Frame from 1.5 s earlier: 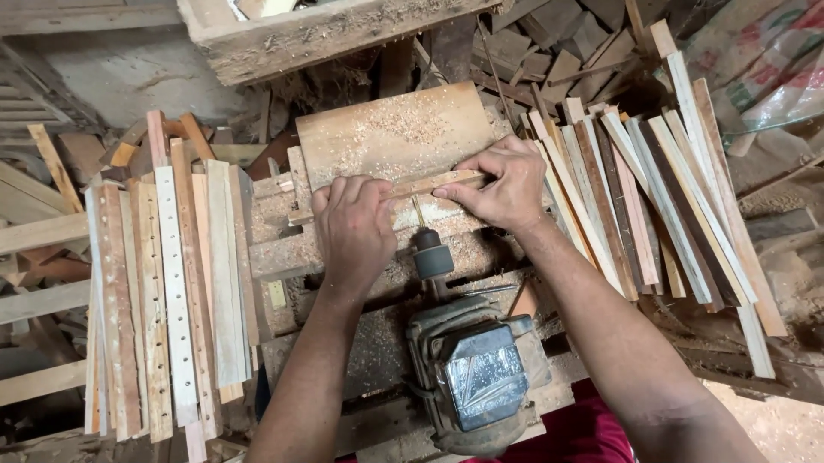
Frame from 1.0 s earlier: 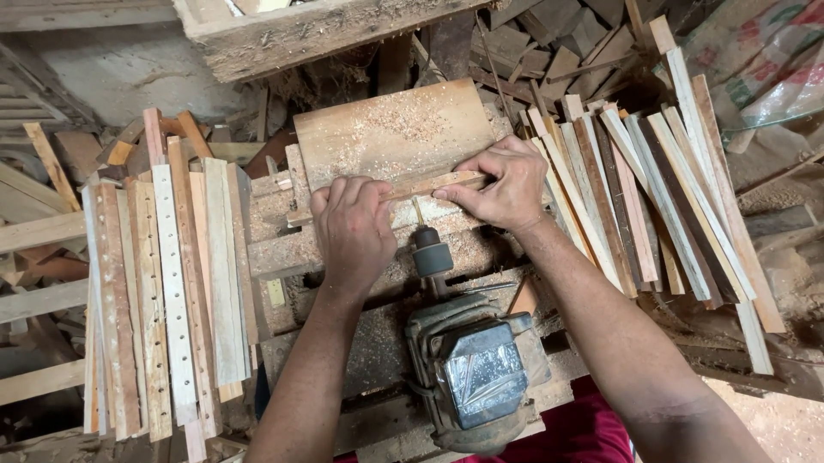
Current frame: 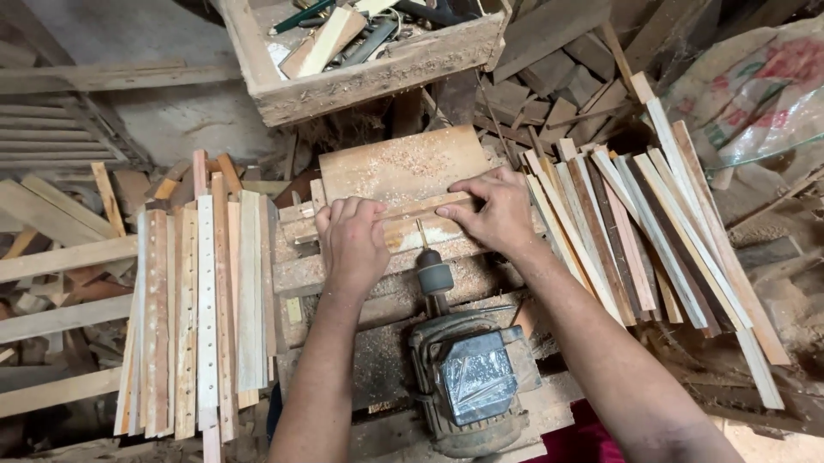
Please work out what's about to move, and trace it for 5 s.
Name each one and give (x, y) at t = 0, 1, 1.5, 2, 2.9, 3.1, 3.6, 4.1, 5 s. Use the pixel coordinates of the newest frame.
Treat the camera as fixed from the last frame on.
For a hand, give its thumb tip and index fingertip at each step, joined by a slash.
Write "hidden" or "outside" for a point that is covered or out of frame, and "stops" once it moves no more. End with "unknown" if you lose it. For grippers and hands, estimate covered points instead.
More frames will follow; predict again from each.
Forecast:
tan wooden strip with drilled holes: (402, 211) (402, 218) (401, 224) (387, 215) (380, 222) (381, 223) (378, 224) (361, 226) (362, 231)
left hand: (380, 226)/(381, 214) (390, 227)/(397, 221) (390, 230)/(399, 231) (397, 221)/(394, 212) (395, 225)/(392, 221) (396, 226)/(393, 223) (389, 226)/(392, 227) (398, 221)/(392, 216) (399, 226)/(393, 222)
right hand: (445, 212)/(455, 191) (437, 218)/(451, 206) (437, 221)/(452, 212) (439, 215)/(445, 200) (435, 217)/(445, 206) stops

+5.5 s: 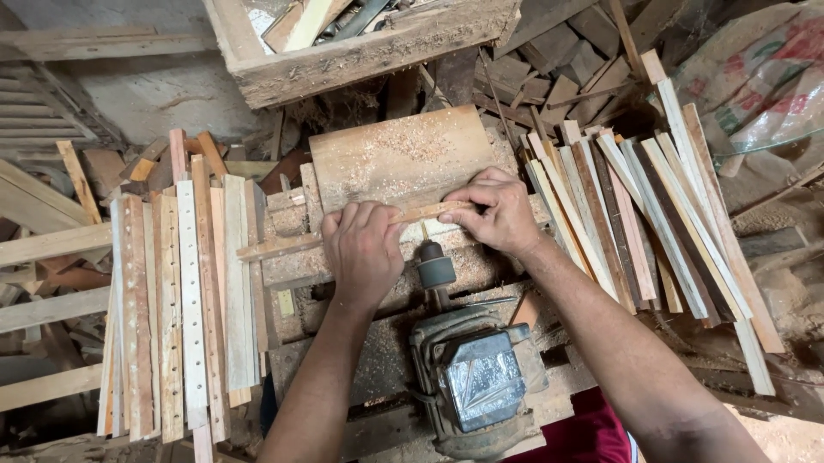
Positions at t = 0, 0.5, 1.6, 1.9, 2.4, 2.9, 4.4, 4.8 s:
tan wooden strip with drilled holes: (358, 226) (337, 219) (333, 227) (333, 229) (334, 231) (314, 229) (315, 236) (316, 240)
left hand: (402, 223)/(394, 219) (396, 211)/(389, 201) (395, 218)/(387, 215) (398, 218)/(389, 215) (396, 218)/(390, 218) (396, 213)/(394, 204) (390, 207)/(384, 218) (391, 212)/(388, 226)
right hand: (439, 215)/(445, 202) (437, 205)/(441, 191) (436, 209)/(441, 197) (434, 210)/(440, 198) (439, 213)/(442, 200) (428, 206)/(429, 194) (430, 211)/(430, 200) (434, 215)/(435, 207)

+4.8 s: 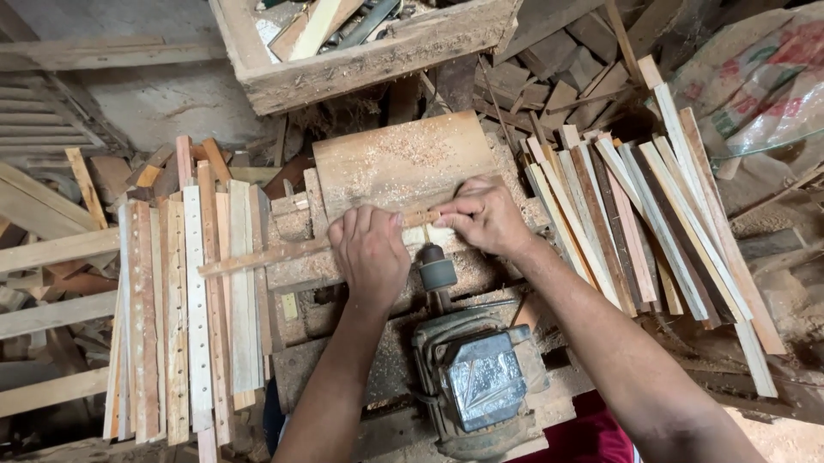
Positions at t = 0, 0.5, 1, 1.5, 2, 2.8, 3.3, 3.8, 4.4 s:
tan wooden strip with drilled holes: (319, 244) (320, 231) (252, 304) (141, 331) (159, 315) stops
left hand: (393, 216)/(390, 230) (343, 232)/(329, 219) (256, 359)/(238, 340) (170, 369)/(128, 361) (342, 245)/(328, 264) (598, 260)/(589, 249) (600, 253)/(585, 245) (608, 245)/(589, 236) (592, 232)/(576, 224)
right hand: (435, 219)/(436, 211) (412, 181)/(410, 171) (266, 191)/(277, 198) (134, 327)/(148, 289) (363, 212)/(369, 190) (604, 280)/(602, 277) (647, 277)/(627, 270) (608, 285)/(607, 279) (620, 267)/(610, 282)

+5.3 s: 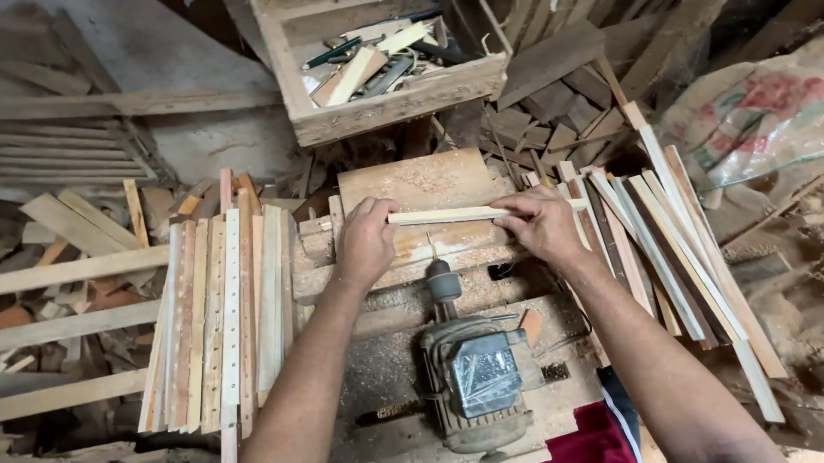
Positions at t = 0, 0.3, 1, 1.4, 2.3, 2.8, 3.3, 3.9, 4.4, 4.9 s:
left hand: (393, 225)/(396, 212) (394, 228)/(398, 217) (401, 231)/(403, 219) (409, 235)/(413, 221) (416, 237)/(419, 226) (417, 240)/(420, 228) (411, 232)/(417, 217) (407, 238)/(406, 230) (410, 242)/(407, 232) (402, 236)/(403, 225)
right hand: (496, 222)/(496, 205) (469, 223)/(469, 210) (454, 223)/(456, 205) (448, 228)/(456, 211) (452, 231)/(463, 215) (453, 233)/(463, 218) (446, 228)/(456, 214) stops

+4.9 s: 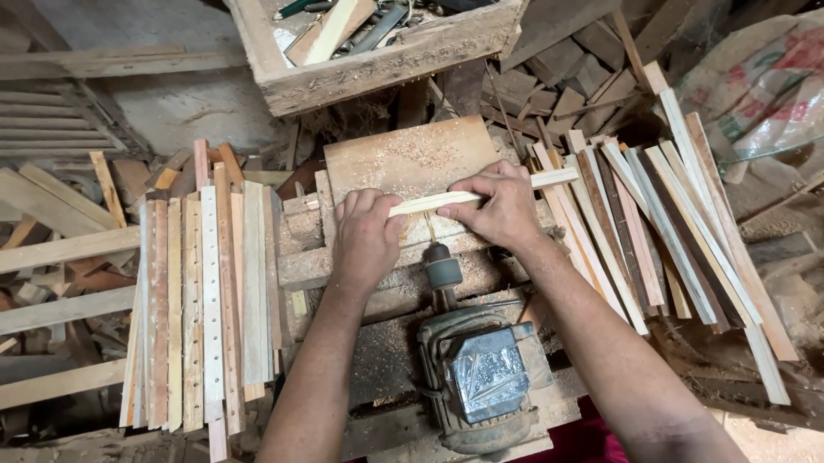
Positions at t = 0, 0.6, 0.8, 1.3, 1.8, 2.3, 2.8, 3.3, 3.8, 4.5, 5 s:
pale cream wooden strip: (461, 197) (462, 199) (461, 201) (449, 197) (446, 201) (441, 200) (432, 202) (431, 206) (430, 201) (430, 205) (416, 202)

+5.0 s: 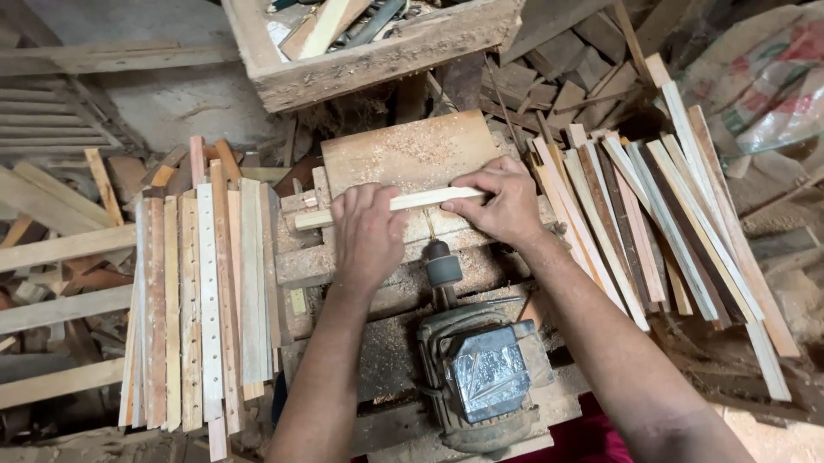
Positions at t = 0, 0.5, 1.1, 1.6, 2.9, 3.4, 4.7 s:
pale cream wooden strip: (415, 199) (412, 204) (409, 205) (395, 207) (377, 211) (376, 213) (355, 219)

